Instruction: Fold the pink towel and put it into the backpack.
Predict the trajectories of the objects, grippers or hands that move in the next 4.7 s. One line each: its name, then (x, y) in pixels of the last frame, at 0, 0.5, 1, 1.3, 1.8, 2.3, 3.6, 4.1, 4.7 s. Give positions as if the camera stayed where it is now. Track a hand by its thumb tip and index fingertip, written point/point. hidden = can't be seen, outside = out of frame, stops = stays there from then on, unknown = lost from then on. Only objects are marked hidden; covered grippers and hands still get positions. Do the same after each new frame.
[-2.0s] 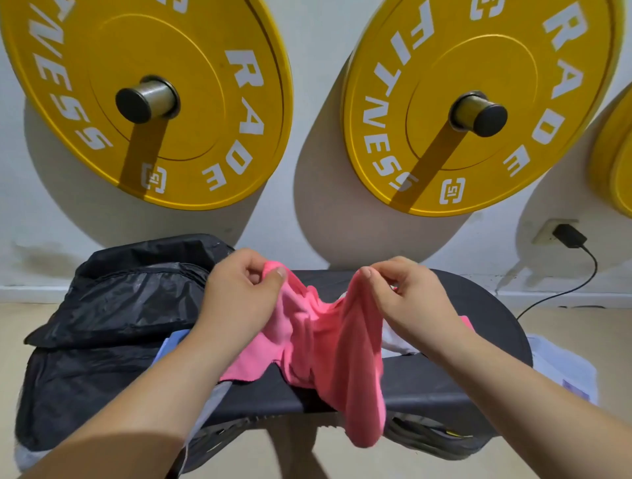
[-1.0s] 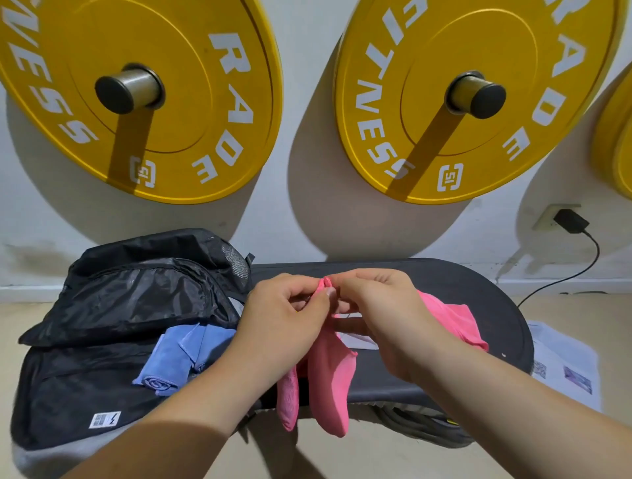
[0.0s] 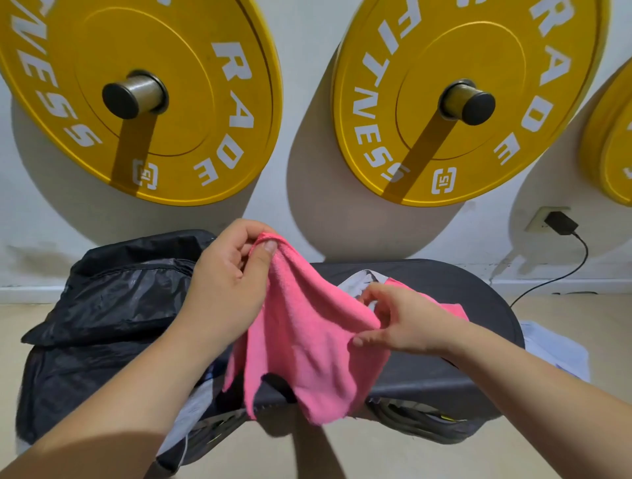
pink towel: (308, 336) (315, 342) (320, 344) (323, 339) (329, 329) (318, 326) (333, 252) (321, 342) (331, 338)
gray towel: (359, 283) (359, 283) (359, 283) (359, 283) (359, 283) (359, 283) (359, 283) (359, 283) (380, 285)
second pink towel: (444, 309) (444, 309) (444, 309) (444, 309) (444, 309) (444, 309) (444, 309) (444, 309) (442, 293)
left hand: (269, 243)/(280, 241) (287, 266)/(298, 267) (278, 271)/(287, 271) (267, 267)/(279, 266) (249, 269)/(261, 268) (244, 264)/(257, 262) (235, 224)/(245, 222) (240, 355)/(248, 361) (271, 320)/(277, 326)
right hand: (354, 342)/(365, 316) (394, 316)/(398, 329) (415, 308)/(410, 317) (432, 306)/(428, 311) (456, 313)/(428, 311) (412, 318)/(423, 318) (428, 225)/(427, 221) (415, 367)/(404, 365) (387, 309)/(388, 297)

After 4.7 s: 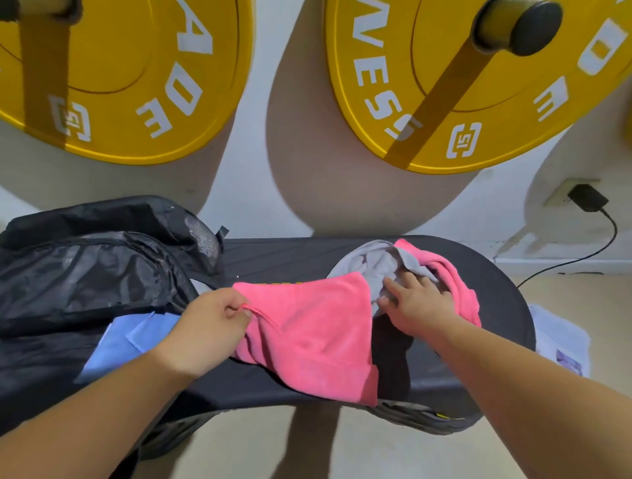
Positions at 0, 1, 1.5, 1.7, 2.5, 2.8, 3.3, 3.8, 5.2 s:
pink towel: (314, 336) (297, 338) (284, 366) (286, 371) (301, 346) (303, 348) (307, 318) (316, 326) (303, 320)
gray towel: (377, 269) (430, 275) stops
second pink towel: (454, 284) (500, 298) stops
left hand: (241, 314)/(247, 322) (213, 326)/(218, 335) (189, 382)/(198, 387) (191, 376)/(197, 380) (241, 310)/(246, 293) (242, 313)/(243, 306) (277, 244)/(280, 233) (316, 352)/(304, 338) (269, 370)/(271, 377)
right hand: (383, 296)/(385, 281) (359, 386)/(360, 373) (367, 433)/(377, 415) (370, 401)/(375, 403) (353, 314)/(358, 310) (350, 317)/(355, 313) (348, 340)/(365, 345) (354, 363)/(371, 374) (340, 357)/(353, 370)

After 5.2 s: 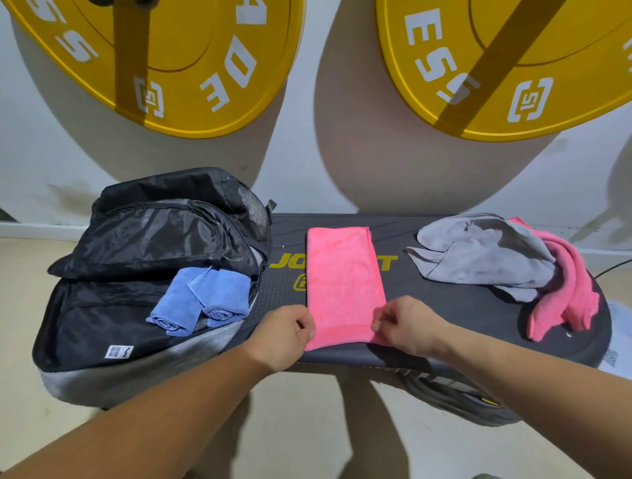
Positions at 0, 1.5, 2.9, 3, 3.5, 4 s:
pink towel: (343, 286) (342, 276) (338, 274) (338, 281) stops
left hand: (308, 330)/(310, 336) (287, 314)/(308, 298) (317, 314)/(330, 308) (324, 318)/(330, 311) (313, 315)/(316, 317) (318, 317)/(326, 307)
right hand: (378, 325)/(391, 337) (360, 301)/(366, 310) (370, 315)/(377, 314) (368, 317)/(374, 319) (371, 308)/(380, 315) (369, 327)/(367, 306)

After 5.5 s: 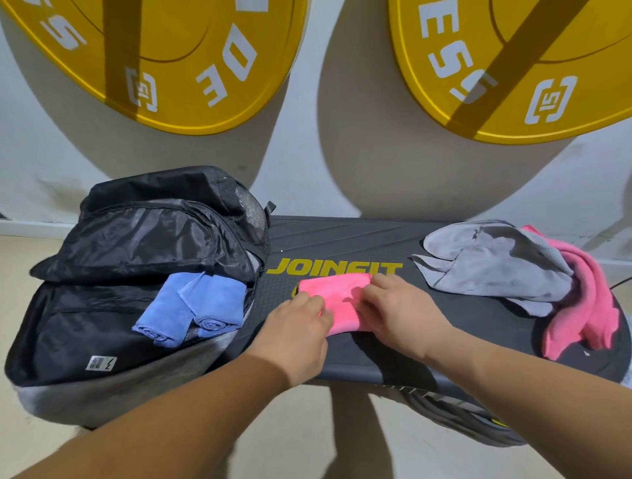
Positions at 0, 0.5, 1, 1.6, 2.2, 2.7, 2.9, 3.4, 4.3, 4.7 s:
pink towel: (338, 301) (345, 318) (344, 319) (338, 325) outside outside outside outside (334, 287) (329, 285)
left hand: (318, 334)/(326, 324) (322, 325)/(326, 313) (321, 318)/(322, 309) (323, 321)/(328, 312) (305, 385)/(315, 384) outside/(330, 460) outside/(327, 431) (316, 446)/(318, 430) (318, 272)/(317, 274) (307, 347)/(307, 341)
right hand: (354, 307)/(366, 306) (370, 311)/(375, 310) (361, 299)/(367, 309) (352, 342)/(344, 308) (345, 365)/(353, 348) outside/(364, 460) outside/(365, 464) (343, 465)/(330, 447) (371, 299)/(381, 293) (340, 357)/(350, 335)

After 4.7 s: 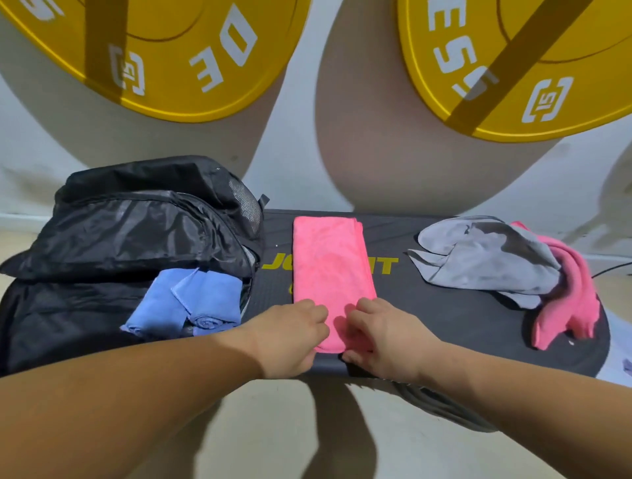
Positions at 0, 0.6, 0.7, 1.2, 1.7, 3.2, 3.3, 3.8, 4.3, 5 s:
pink towel: (333, 281) (330, 279) (331, 285) (328, 285) (328, 286) (317, 285) (318, 286) (316, 289) (313, 307) (320, 295)
left hand: (308, 344)/(308, 337) (297, 331)/(306, 327) (297, 326)/(300, 328) (296, 350)/(305, 348) (288, 333)/(303, 330) (296, 330)/(297, 325) (294, 322)/(301, 313) (303, 334)/(298, 329) (290, 328)/(301, 320) (296, 312)/(307, 297)
right hand: (342, 353)/(351, 330) (354, 326)/(364, 336) (356, 333)/(363, 342) (346, 330)/(356, 333) (360, 335)/(356, 335) (330, 328)/(349, 313) (340, 337)/(354, 314) (332, 299)/(335, 294) (335, 324)/(337, 304) (324, 315)/(330, 288)

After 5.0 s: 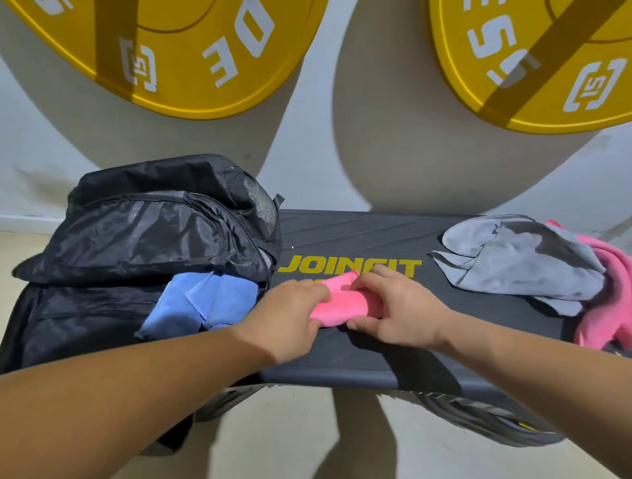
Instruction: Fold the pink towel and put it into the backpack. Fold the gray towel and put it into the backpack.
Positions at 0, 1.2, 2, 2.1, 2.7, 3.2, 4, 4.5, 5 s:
pink towel: (342, 301) (260, 248) (105, 302) (113, 304) (144, 287) (137, 300) stops
black and gray backpack: (143, 279) (143, 279) (142, 289) (140, 288) (123, 289) (119, 289) (116, 285) (113, 286) (120, 276)
rolled blue towel: (229, 299) (229, 299) (229, 299) (229, 299) (229, 299) (244, 301) (247, 299) (244, 297) hidden
left hand: (316, 319)/(327, 302) (267, 259)/(249, 247) (99, 315)/(78, 326) (111, 313)/(95, 323) (127, 286)/(133, 296) (223, 307)/(212, 313) (225, 310)/(223, 287) (241, 317)/(221, 298) (277, 286)/(265, 287)
right hand: (347, 322)/(351, 293) (258, 200)/(273, 186) (197, 254)/(201, 243) (196, 248)/(198, 241) (210, 247)/(207, 249) (268, 245)/(250, 244) (233, 264)/(264, 257) (244, 297)/(273, 284) (294, 275)/(319, 279)

